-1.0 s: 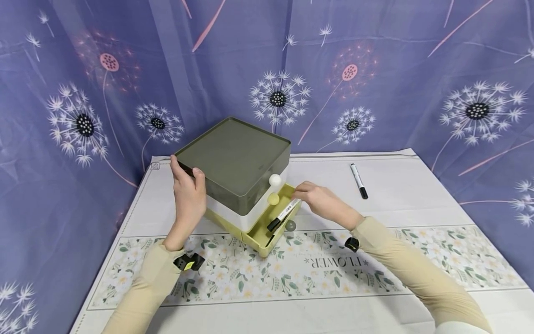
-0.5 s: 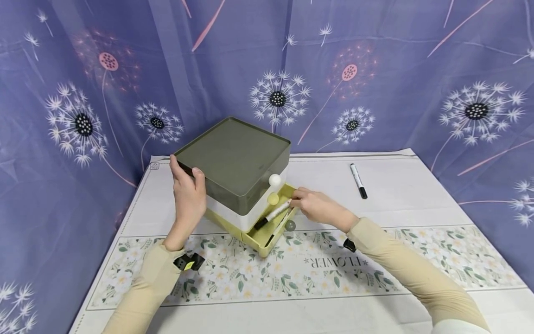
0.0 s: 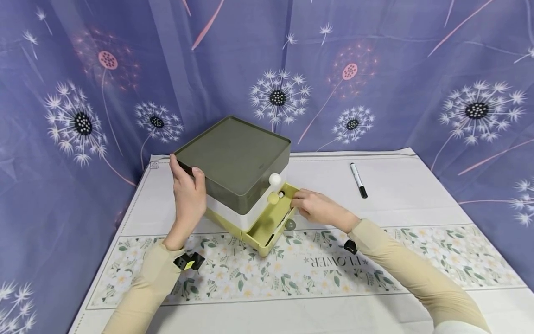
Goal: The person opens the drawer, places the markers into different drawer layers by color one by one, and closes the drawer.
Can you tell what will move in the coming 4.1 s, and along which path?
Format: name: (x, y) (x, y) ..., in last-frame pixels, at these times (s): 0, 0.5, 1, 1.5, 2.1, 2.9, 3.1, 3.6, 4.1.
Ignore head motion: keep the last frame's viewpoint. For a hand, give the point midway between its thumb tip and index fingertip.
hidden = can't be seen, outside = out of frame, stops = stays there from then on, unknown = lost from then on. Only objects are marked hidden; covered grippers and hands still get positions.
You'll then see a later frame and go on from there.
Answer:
right hand: (298, 207) (300, 205) (309, 195) (326, 185) (346, 181) (363, 185) (364, 187) (365, 187) (365, 191)

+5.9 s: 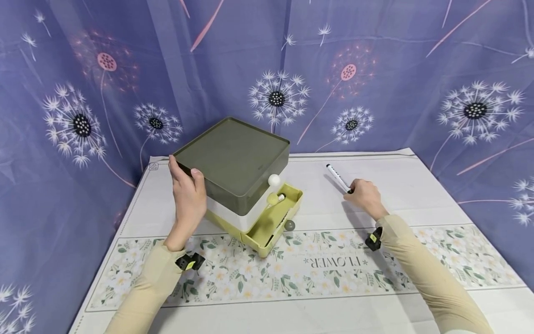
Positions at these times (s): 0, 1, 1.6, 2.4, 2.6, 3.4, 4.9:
white marker with black cap: (339, 179) (330, 181) (325, 183) (321, 185) (320, 185) (311, 190) (284, 210)
right hand: (352, 194) (345, 193) (340, 192) (337, 191) (336, 191) (329, 190) (304, 196)

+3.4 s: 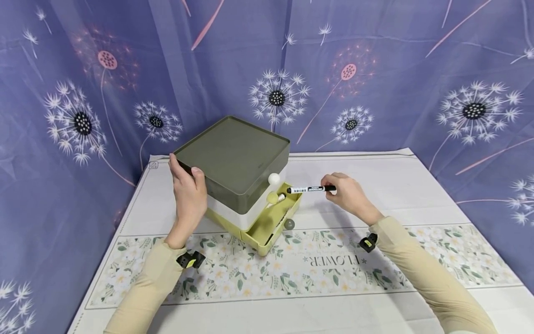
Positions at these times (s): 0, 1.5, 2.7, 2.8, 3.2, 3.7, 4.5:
white marker with black cap: (311, 189) (284, 209) (271, 215) (270, 211) (272, 206) stops
right hand: (328, 190) (304, 195) (294, 207) (294, 206) (296, 207) (292, 222) (291, 224)

